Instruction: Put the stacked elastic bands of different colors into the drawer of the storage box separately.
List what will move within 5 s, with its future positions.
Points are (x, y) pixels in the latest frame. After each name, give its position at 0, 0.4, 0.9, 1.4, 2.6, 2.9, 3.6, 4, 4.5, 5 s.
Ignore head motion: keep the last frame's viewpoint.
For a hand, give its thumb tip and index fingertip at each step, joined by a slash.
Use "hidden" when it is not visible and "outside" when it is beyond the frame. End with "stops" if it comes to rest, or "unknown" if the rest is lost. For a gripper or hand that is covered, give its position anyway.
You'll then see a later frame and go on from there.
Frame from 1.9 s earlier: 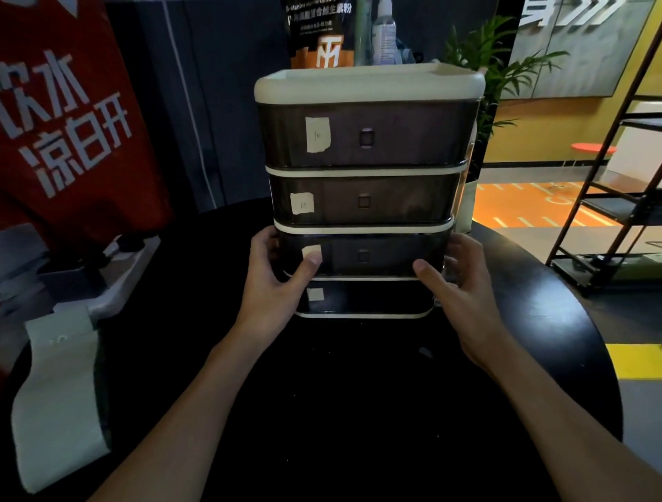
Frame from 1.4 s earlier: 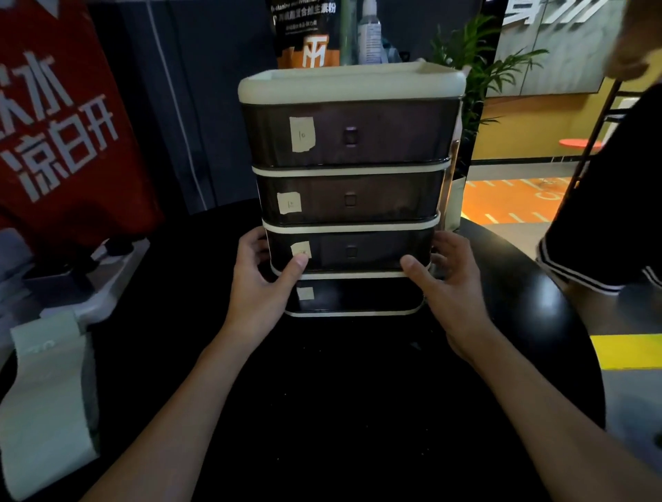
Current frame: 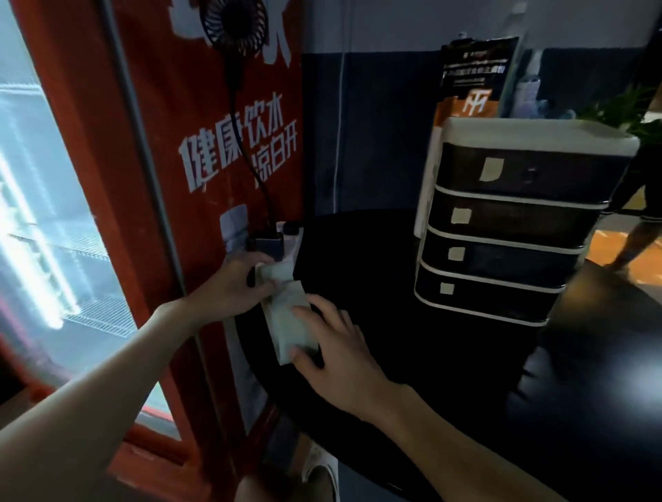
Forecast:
stack of light green elastic bands: (287, 314) (282, 311) (284, 309) (285, 307) (466, 321) (490, 361) (484, 370) (494, 372) (487, 369) (489, 369)
left hand: (280, 282)/(281, 271) (288, 290)/(279, 274) (284, 290)/(275, 263) (287, 294)/(275, 260) (458, 319)/(432, 251) (479, 384)/(446, 296) (477, 391)/(471, 322) (479, 392)/(475, 341) (483, 393)/(464, 323) (485, 402)/(467, 327)
right hand: (290, 348)/(290, 307) (291, 329)/(285, 304) (291, 331)/(286, 306) (291, 332)/(288, 307) (470, 340)/(474, 311) (501, 382)/(487, 334) (497, 394)/(473, 306) (531, 425)/(544, 326) (511, 404)/(531, 317) (513, 401)/(527, 362)

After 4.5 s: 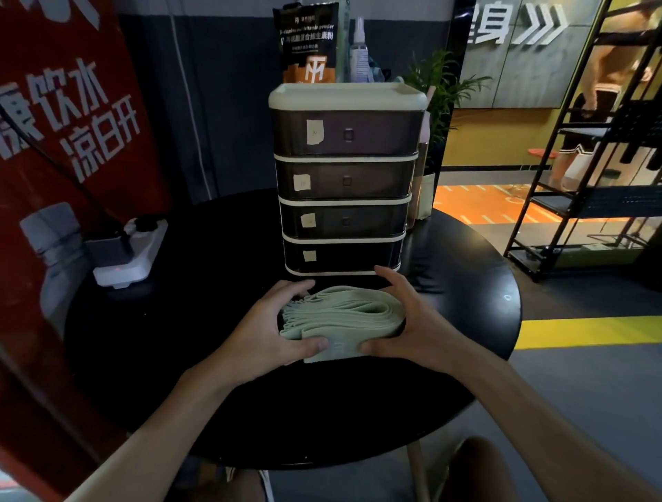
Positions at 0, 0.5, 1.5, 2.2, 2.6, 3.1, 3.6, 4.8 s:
stack of light green elastic bands: (342, 322) (343, 322) (354, 331) (362, 334) (360, 338) (360, 338) (360, 338) (354, 335)
smoky translucent drawer with tape label: (342, 256) (342, 256) (342, 256) (342, 256) (342, 256) (345, 255) (346, 256) (351, 279)
left hand: (329, 345)/(318, 285) (331, 352)/(320, 288) (332, 312)/(321, 305) (337, 317)/(343, 314) (321, 271)/(328, 273) (317, 263)/(295, 223) (313, 267)/(301, 233) (333, 307)/(333, 302)
right hand: (361, 347)/(372, 266) (362, 344)/(370, 307) (385, 308)/(395, 293) (389, 322)/(388, 297) (401, 278)/(397, 268) (377, 256)/(391, 227) (381, 259)/(400, 223) (368, 314)/(365, 315)

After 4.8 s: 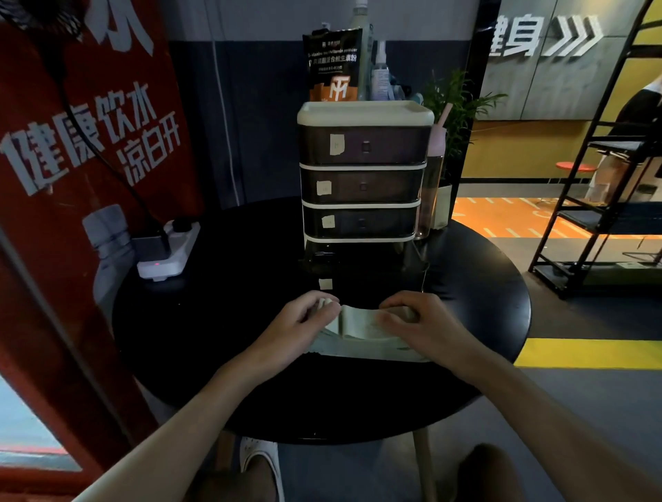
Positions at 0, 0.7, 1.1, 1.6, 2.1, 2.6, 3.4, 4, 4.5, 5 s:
stack of light green elastic bands: (364, 332) (369, 338) (367, 348) (363, 333) (361, 336) (363, 338) (365, 240) (366, 256) (360, 255) (356, 254)
left hand: (344, 302)/(346, 300) (346, 336)/(337, 286) (349, 361)/(334, 300) (353, 375)/(335, 290) (349, 366)/(334, 285) (340, 360)/(334, 302) (348, 255)/(337, 219) (353, 266)/(341, 241) (350, 262)/(334, 229) (336, 290)/(311, 227)
right hand: (377, 313)/(375, 314) (383, 345)/(398, 323) (379, 367)/(388, 317) (376, 359)/(384, 306) (376, 361)/(382, 321) (386, 363)/(393, 314) (380, 257)/(406, 215) (381, 266)/(395, 240) (387, 264)/(403, 230) (399, 285)/(414, 219)

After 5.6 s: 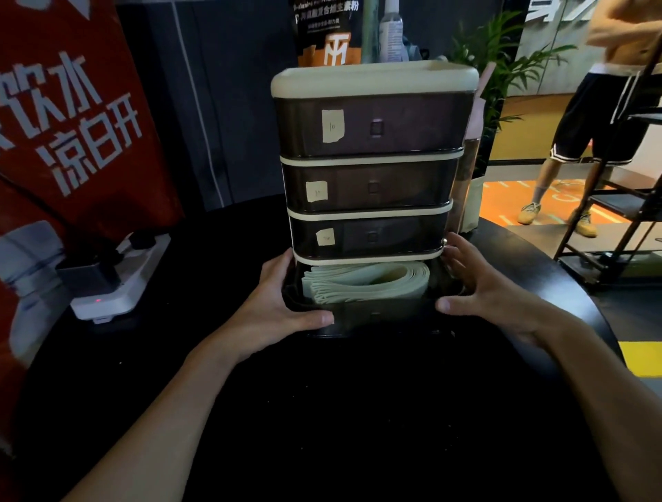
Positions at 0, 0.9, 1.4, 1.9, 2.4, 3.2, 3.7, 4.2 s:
four-drawer storage box with cream frame: (372, 187) (372, 187) (372, 187) (372, 187) (369, 189) (307, 178) (277, 170) (246, 169)
smoky translucent drawer with tape label: (374, 314) (366, 290) stops
left hand: (332, 322)/(305, 242) (328, 290)/(291, 248) (321, 254)/(287, 213) (321, 217)/(281, 168) (321, 148)/(278, 112) (261, 144)/(229, 112) (236, 138)/(205, 112) (203, 143)/(176, 119)
right hand: (446, 321)/(436, 232) (408, 285)/(433, 242) (419, 248)/(438, 200) (428, 197)/(443, 158) (442, 144)/(451, 115) (359, 135)/(377, 114) (326, 131)/(343, 111) (293, 129)/(311, 110)

